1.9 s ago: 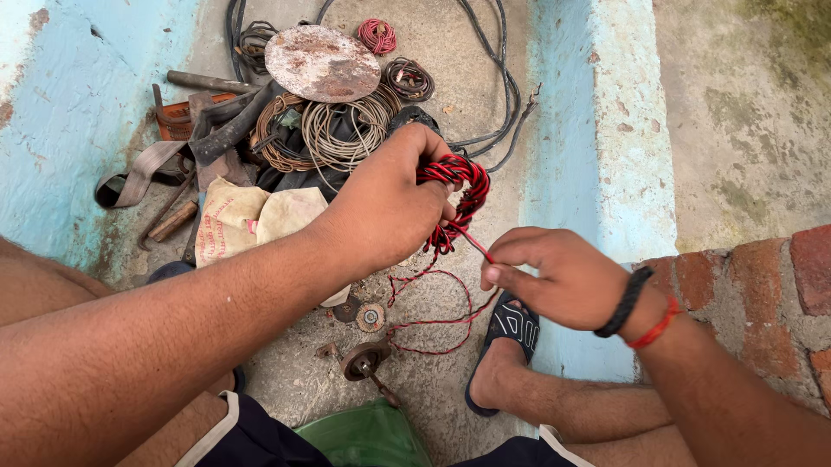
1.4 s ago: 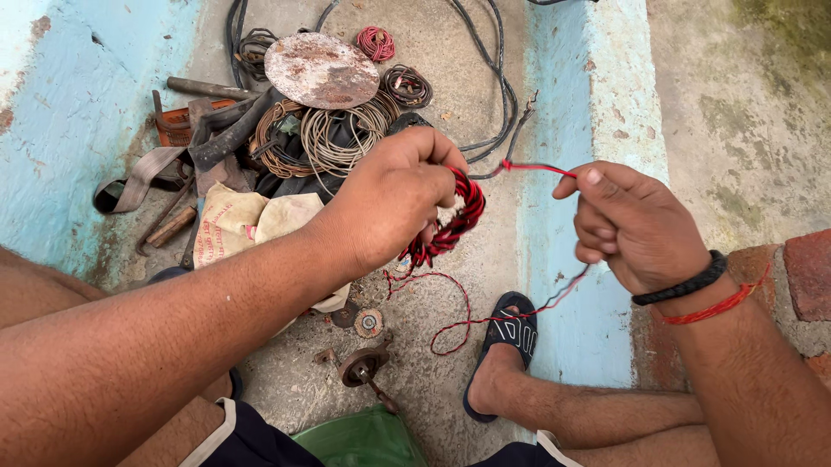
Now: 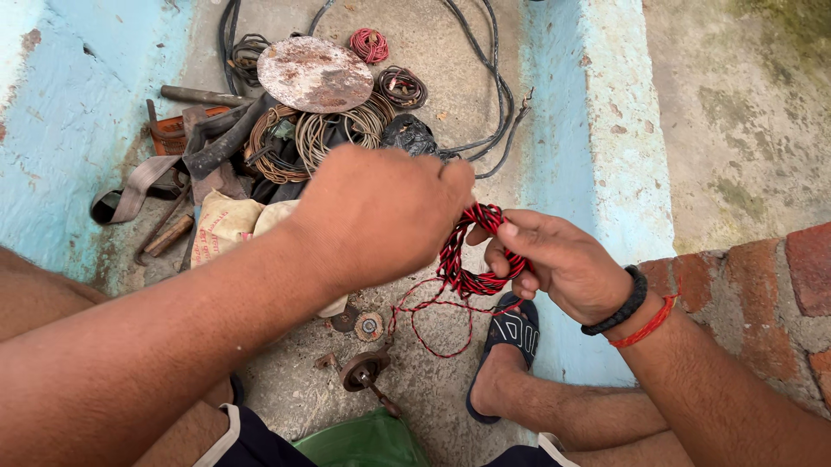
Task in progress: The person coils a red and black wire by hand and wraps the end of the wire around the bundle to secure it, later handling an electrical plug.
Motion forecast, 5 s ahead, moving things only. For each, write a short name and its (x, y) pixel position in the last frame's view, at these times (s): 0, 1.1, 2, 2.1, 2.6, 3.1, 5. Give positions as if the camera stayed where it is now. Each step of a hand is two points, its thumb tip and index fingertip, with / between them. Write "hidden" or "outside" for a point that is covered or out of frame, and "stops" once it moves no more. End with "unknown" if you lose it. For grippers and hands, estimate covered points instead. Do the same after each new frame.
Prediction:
red and black twisted wire coil: (482, 250) (485, 253) (496, 247) (493, 251) (488, 252) (511, 222) (502, 211)
left hand: (444, 200)/(434, 189) (472, 252)/(447, 218) (348, 160)/(346, 75) (441, 236)/(446, 172) (458, 233)/(442, 219) unknown
right hand: (512, 225)/(478, 240) (506, 219)/(488, 253) (514, 217)/(504, 248) (515, 218)/(503, 251) (520, 219)/(498, 250) (540, 189)/(524, 222) (510, 244)/(490, 190)

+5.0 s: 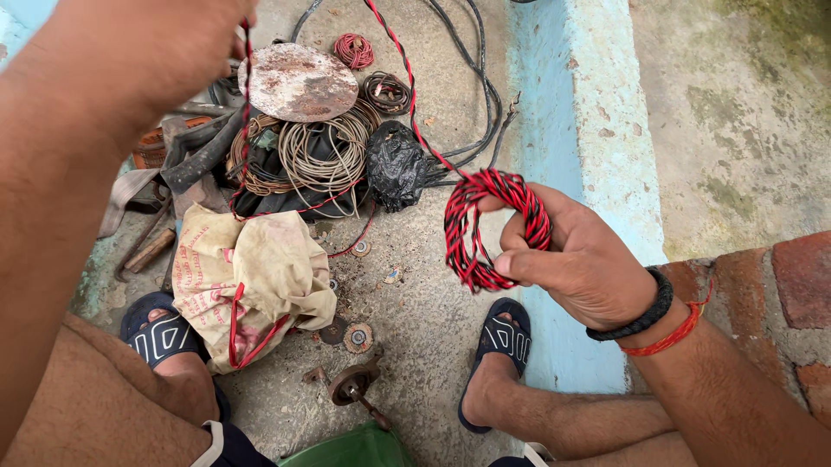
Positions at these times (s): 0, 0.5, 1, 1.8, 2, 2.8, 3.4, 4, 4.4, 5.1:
red and black twisted wire coil: (496, 230) (492, 242) (475, 240) (511, 231) (536, 234) (494, 297) (495, 280) (477, 262) (475, 255) (574, 188)
right hand: (505, 264)/(484, 207) (537, 254)/(513, 240) (516, 266)/(498, 258) (566, 210)/(537, 220) (574, 213)/(561, 214) (517, 267)/(499, 255) (520, 255)/(500, 244) (495, 242)/(481, 231) (494, 247)/(486, 233) (594, 173)/(597, 154)

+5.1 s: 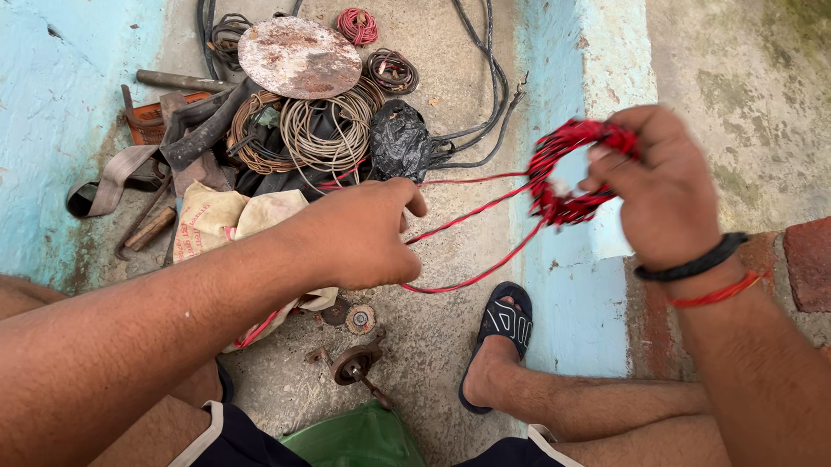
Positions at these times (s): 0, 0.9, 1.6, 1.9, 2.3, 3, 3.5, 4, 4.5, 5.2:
red and black twisted wire coil: (580, 171) (513, 168) (467, 126) (467, 130) (468, 138) (467, 142) (512, 124) (489, 143) (494, 142) (498, 158)
left hand: (408, 269)/(411, 211) (454, 260)/(429, 221) (498, 382)/(448, 364) (467, 357)/(419, 356) (485, 374)/(431, 383) (443, 259)/(419, 262) (384, 381)/(358, 348) (428, 299)/(412, 297) (435, 309)/(421, 283) (424, 260)/(423, 262)
right hand: (601, 156)/(604, 137) (533, 149)/(535, 139) (491, 100)/(492, 86) (488, 105)/(489, 92) (489, 112)/(490, 101) (497, 117)/(493, 109) (547, 100)/(541, 96) (528, 121)/(520, 114) (538, 116)/(530, 109) (557, 122)/(541, 123)

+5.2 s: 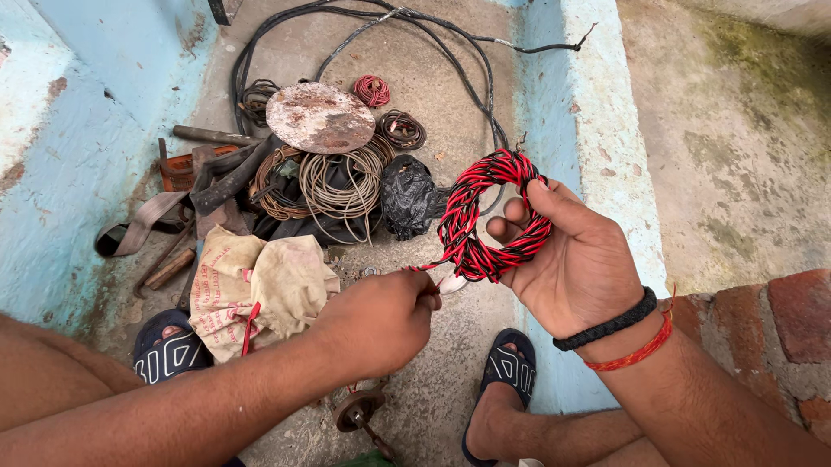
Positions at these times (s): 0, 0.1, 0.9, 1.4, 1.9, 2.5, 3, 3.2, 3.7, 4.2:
red and black twisted wire coil: (493, 215) (503, 221) (485, 247) (497, 255) (487, 257) (455, 250) (457, 281) (446, 274) (424, 243) (387, 189)
left hand: (427, 307)/(425, 309) (423, 294)/(429, 295) (438, 298)/(439, 299) (450, 291)/(430, 283) (431, 293)/(409, 269) (435, 232)/(429, 241) (440, 266)/(439, 251) (435, 268)/(421, 252) (412, 227)/(404, 212) (374, 172)/(369, 160)
right hand: (544, 186)/(529, 187) (548, 188)/(535, 195) (501, 225)/(500, 209) (513, 224)/(505, 217) (502, 223)/(493, 219) (468, 252)/(477, 201) (519, 246)/(470, 206) (492, 248)/(481, 210) (473, 264)/(475, 250) (726, 176)/(707, 178)

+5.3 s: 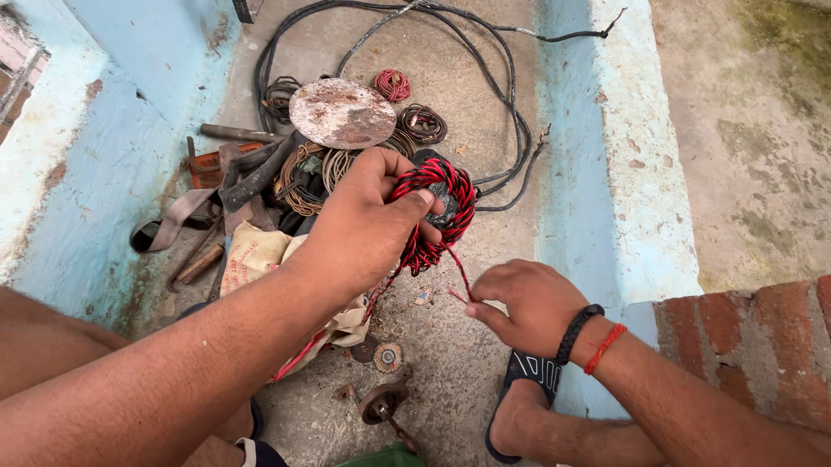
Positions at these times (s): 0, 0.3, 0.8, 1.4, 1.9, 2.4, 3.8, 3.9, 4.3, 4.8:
red and black twisted wire coil: (431, 211) (429, 204) (448, 217) (439, 215) (439, 199) (428, 185) (453, 259) (450, 265) (451, 272) (413, 201)
left hand: (424, 193)/(418, 181) (419, 185)/(412, 172) (441, 197)/(435, 184) (431, 188)/(428, 177) (430, 181)/(427, 169) (418, 166)/(413, 153) (462, 231)/(460, 211) (463, 235)/(460, 213) (466, 240)/(459, 215) (415, 163)/(403, 138)
right hand: (476, 311)/(483, 306) (571, 333)/(575, 321) (479, 283)/(486, 304) (494, 319)/(476, 260) (494, 303)/(502, 313) (540, 294)/(546, 300) (595, 179)/(530, 190) (586, 182)/(545, 174) (519, 217)/(501, 223) (554, 225)/(525, 236)

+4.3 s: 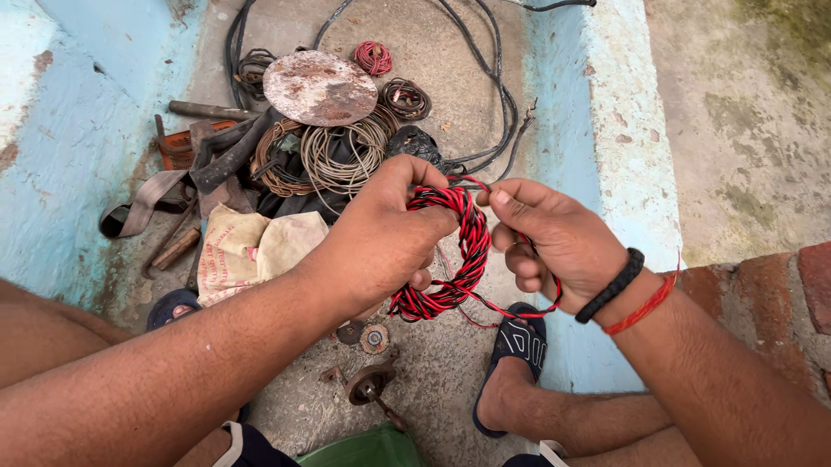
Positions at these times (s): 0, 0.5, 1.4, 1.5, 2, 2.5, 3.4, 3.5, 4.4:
red and black twisted wire coil: (439, 252) (398, 179) (437, 249) (440, 251) (479, 252) (490, 259) (456, 256) (467, 247) (503, 228)
left hand: (452, 219)/(445, 193) (399, 139)/(386, 113) (449, 220)/(438, 200) (447, 225)/(437, 202) (457, 240)/(484, 218) (460, 217)/(453, 202) (446, 182)/(442, 174) (443, 174)/(431, 186) (180, 53)/(162, 26)
right hand: (507, 194)/(489, 202) (542, 201)/(513, 213) (518, 250)/(468, 241) (501, 249)/(463, 242) (540, 225)/(481, 223) (513, 289)/(478, 238) (507, 363)/(464, 223) (514, 357)/(469, 212) (538, 327)/(495, 203)

